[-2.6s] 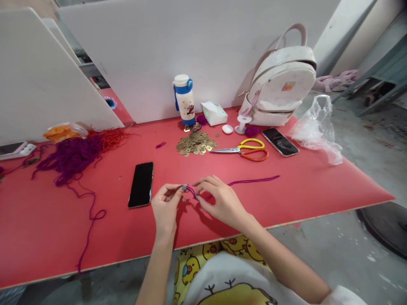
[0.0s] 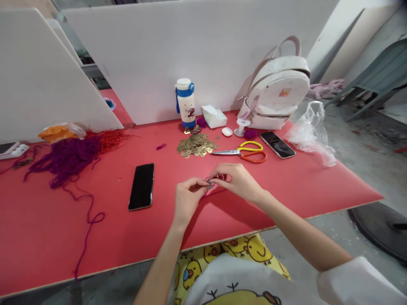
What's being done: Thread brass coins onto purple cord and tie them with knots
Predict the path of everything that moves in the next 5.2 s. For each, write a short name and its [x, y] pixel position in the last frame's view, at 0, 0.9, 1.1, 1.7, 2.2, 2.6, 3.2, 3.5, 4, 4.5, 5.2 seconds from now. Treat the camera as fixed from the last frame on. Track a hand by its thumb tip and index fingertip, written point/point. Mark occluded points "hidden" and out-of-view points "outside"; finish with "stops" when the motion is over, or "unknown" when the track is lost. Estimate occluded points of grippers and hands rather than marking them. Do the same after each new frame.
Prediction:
brass coin: hidden hidden [199, 150] [218, 177] [214, 180] [215, 180] [216, 180] [217, 177] [218, 177] [214, 186] [216, 186]
left hand: [209, 187]/[211, 185] [208, 186]/[206, 187] [207, 186]/[206, 187] [208, 188]/[209, 190] [213, 192]/[215, 193] [211, 191]/[214, 192] [212, 191]/[213, 192] [212, 191]/[212, 193] [212, 191]/[213, 193] [212, 190]/[212, 192] [195, 192]/[196, 193]
right hand: [211, 179]/[210, 182] [197, 148]/[194, 149] [200, 148]/[198, 149] [220, 176]/[217, 180] [217, 179]/[218, 185] [218, 177]/[219, 184] [218, 177]/[220, 184] [220, 176]/[222, 183] [220, 176]/[222, 182] [217, 184]/[215, 188] [244, 162]/[234, 163]

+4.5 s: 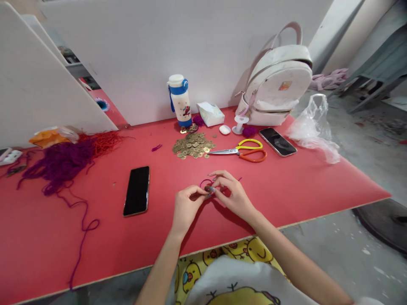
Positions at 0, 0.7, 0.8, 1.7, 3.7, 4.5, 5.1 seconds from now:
purple cord: [206, 183] [207, 197] [206, 195] [214, 194] [218, 184] [203, 177] [212, 179]
brass coin: [211, 190] [211, 192] [209, 192] [203, 204] [188, 190] [195, 194] [194, 195]
left hand: [209, 194]/[209, 196] [191, 197]/[192, 197] [190, 198]/[192, 200] [201, 206]/[203, 206] [187, 192]/[185, 191] [194, 196]/[194, 191] [193, 196]/[187, 185]
right hand: [214, 187]/[212, 192] [241, 166]/[230, 166] [263, 156]/[248, 147] [381, 91]/outside [301, 163]/[269, 170] [216, 176]/[215, 172] [203, 185]/[206, 188]

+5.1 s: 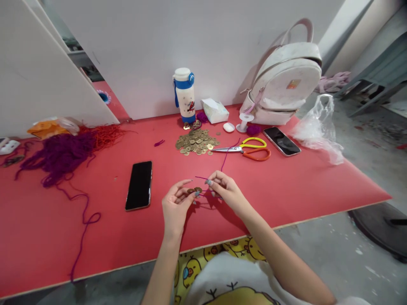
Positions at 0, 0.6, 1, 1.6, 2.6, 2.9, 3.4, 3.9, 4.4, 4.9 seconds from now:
purple cord: [216, 175] [221, 172] [218, 183] [216, 183] [211, 195] stops
left hand: [196, 192]/[190, 180] [202, 197]/[200, 185] [200, 195]/[198, 192] [198, 194]/[197, 191] [196, 193]/[192, 186] [197, 193]/[193, 189] [197, 194]/[193, 190] [199, 195]/[195, 191] [199, 195]/[194, 191] [199, 195]/[192, 188]
right hand: [208, 181]/[210, 184] [205, 188]/[207, 192] [205, 189]/[200, 190] [204, 188]/[199, 190] [204, 184]/[205, 186] [202, 186]/[204, 188] [201, 187]/[203, 189] [202, 188]/[199, 187] [204, 190]/[199, 189] [204, 188]/[201, 191]

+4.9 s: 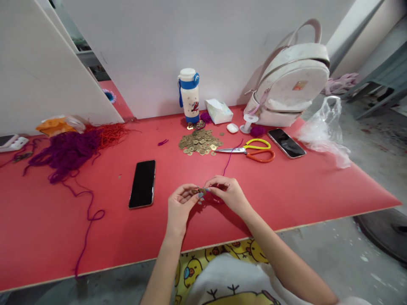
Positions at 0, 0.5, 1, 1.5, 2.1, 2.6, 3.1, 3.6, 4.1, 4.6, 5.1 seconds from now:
purple cord: [213, 195] [214, 200] [215, 192] [214, 198] [213, 195] [215, 189] [230, 177] [232, 165] [223, 184] [231, 170] [217, 181]
brass coin: [202, 191] [201, 190] [201, 192] [200, 191] [201, 191] [200, 191] [198, 188] [208, 192] [205, 189] [206, 193] [206, 198]
left hand: [202, 194]/[195, 188] [200, 193]/[194, 188] [200, 194]/[194, 189] [199, 194]/[193, 188] [201, 194]/[194, 188] [199, 194]/[192, 189] [195, 193]/[191, 188] [205, 194]/[203, 189] [192, 191]/[192, 192] [199, 191]/[208, 189] [203, 193]/[209, 202]
right hand: [207, 188]/[204, 190] [206, 188]/[199, 189] [204, 192]/[195, 190] [207, 191]/[200, 185] [206, 189]/[198, 187] [226, 172]/[225, 169] [346, 152]/[358, 154] [209, 205]/[203, 189] [229, 179]/[231, 195] [214, 189]/[221, 204] [221, 171]/[228, 186]

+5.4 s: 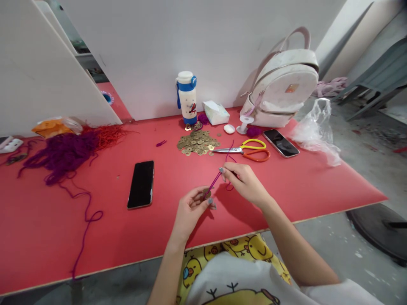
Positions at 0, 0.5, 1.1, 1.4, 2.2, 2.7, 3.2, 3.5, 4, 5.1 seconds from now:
purple cord: [216, 179] [216, 186] [218, 186] [219, 186] [221, 186] [217, 193] [214, 198] [216, 196] [221, 194] [221, 195]
brass coin: [207, 194] [213, 199] [212, 205] [212, 202] [204, 202] [193, 199] [190, 197] [194, 201] [201, 204] [191, 196]
left hand: [212, 197]/[210, 190] [216, 202]/[217, 200] [219, 208]/[220, 202] [220, 208]/[218, 207] [213, 201]/[212, 207] [202, 196]/[201, 212] [193, 194]/[196, 195] [201, 199]/[198, 201] [207, 202]/[205, 206] [196, 195]/[194, 193]
right hand: [221, 168]/[227, 182] [217, 177]/[225, 191] [220, 172]/[228, 186] [221, 172]/[229, 186] [226, 176]/[234, 190] [224, 185]/[232, 198] [220, 195]/[227, 207] [224, 191]/[231, 204] [228, 186]/[236, 198] [227, 204]/[222, 208]

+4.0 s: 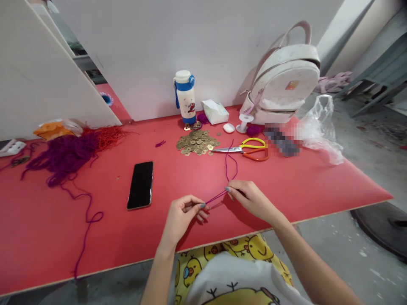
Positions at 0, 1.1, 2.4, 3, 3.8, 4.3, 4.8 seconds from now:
purple cord: [220, 194] [220, 195] [223, 188] [218, 195] [205, 195] [213, 196] [213, 198]
brass coin: [200, 205] [190, 197] [189, 196] [194, 200] hidden hidden hidden
left hand: [206, 203]/[204, 206] [195, 195]/[193, 194] [191, 194]/[189, 192] [200, 199]/[194, 199] [144, 203]/[139, 201] [186, 198]/[186, 192] [205, 192]/[210, 191]
right hand: [227, 187]/[236, 199] [226, 205]/[221, 209] [256, 196]/[259, 207] [226, 202]/[222, 199] [265, 176]/[263, 178] [236, 178]/[232, 181] [214, 181]/[213, 183]

